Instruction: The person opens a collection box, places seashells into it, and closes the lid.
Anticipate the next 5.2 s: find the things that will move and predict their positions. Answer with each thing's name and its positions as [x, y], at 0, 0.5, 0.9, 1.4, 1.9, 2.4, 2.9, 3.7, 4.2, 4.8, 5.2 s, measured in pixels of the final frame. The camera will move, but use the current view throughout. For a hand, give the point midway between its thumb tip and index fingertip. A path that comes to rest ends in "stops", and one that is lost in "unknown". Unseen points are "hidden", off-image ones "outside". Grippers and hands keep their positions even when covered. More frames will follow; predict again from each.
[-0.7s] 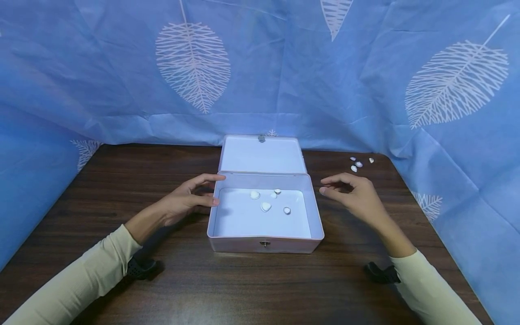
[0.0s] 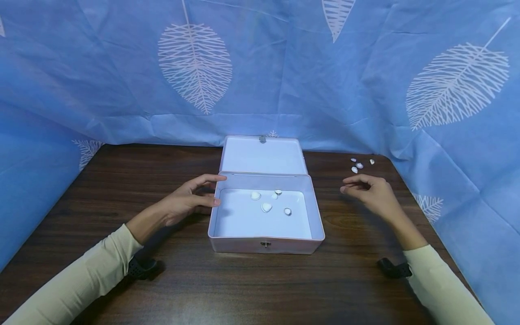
white and tan seashell: [354, 170] [354, 170] [354, 170] [354, 170] [354, 170] [353, 171] [353, 171] [353, 167] [346, 168] [330, 169] [321, 170]
right hand: [348, 185] [358, 179] [362, 177] [363, 173] [361, 171] [360, 171] [359, 171] [359, 167] [352, 168] [336, 171] [326, 172]

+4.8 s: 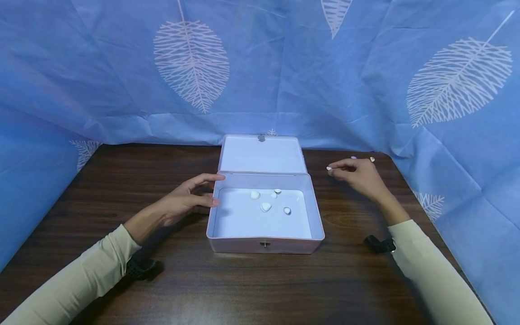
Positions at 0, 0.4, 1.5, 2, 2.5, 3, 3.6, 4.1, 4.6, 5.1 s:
white and tan seashell: [329, 168] [320, 169] [298, 171] [286, 174] [282, 214] stops
right hand: [335, 169] [325, 170] [303, 174] [292, 177] [288, 179] [301, 174] [320, 171] [343, 170] [361, 166] [369, 166]

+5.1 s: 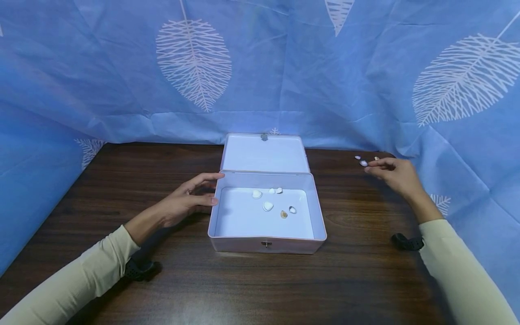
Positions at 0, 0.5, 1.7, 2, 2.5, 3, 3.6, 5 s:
white and purple seashell: [363, 163] [363, 163] [363, 164] [362, 164] [363, 165] [361, 165] [351, 167] [312, 169]
right hand: [373, 166] [375, 167] [371, 164] [369, 164] [371, 165] [368, 165] [356, 168] [317, 169]

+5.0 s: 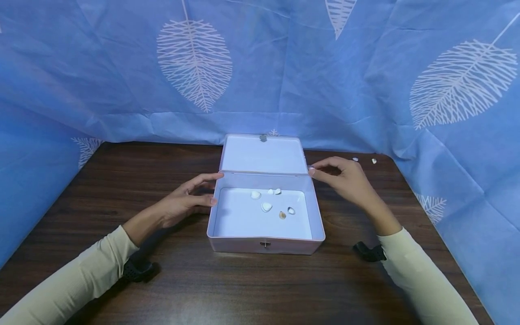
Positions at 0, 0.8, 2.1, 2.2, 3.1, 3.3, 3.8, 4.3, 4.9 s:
white and purple seashell: [311, 170] [290, 177] [273, 205] stops
right hand: [317, 170] [296, 180] [312, 175] [315, 173] [351, 165] [358, 162] [374, 160] [380, 163] [381, 163]

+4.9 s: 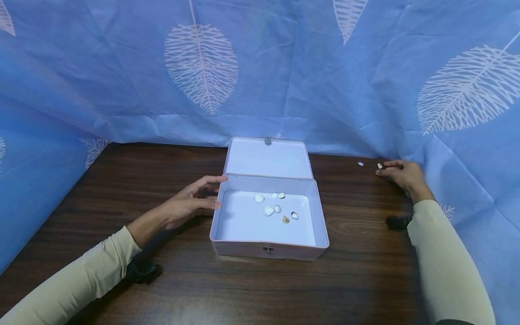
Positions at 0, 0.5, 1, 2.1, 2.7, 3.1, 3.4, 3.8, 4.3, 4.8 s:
small pointed white seashell: [379, 165] [378, 167] [376, 168] [373, 166] [365, 166] [356, 166] [348, 167] [337, 169] [322, 177] [311, 182]
right hand: [386, 168] [386, 166] [383, 171] [382, 168] [375, 167] [363, 167] [356, 168] [345, 171] [330, 179] [319, 184]

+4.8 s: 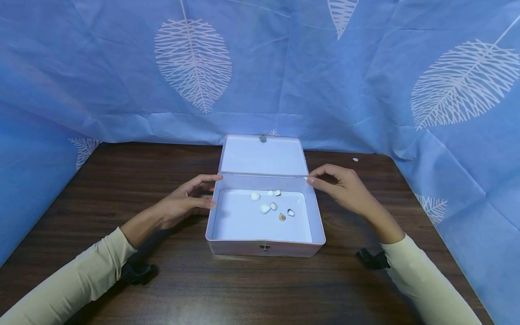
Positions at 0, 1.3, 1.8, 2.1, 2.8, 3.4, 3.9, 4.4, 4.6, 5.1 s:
small pointed white seashell: [306, 179] [294, 212] stops
right hand: [315, 181] [313, 176] [328, 169] [340, 161] [365, 155] [368, 160] [364, 161] stops

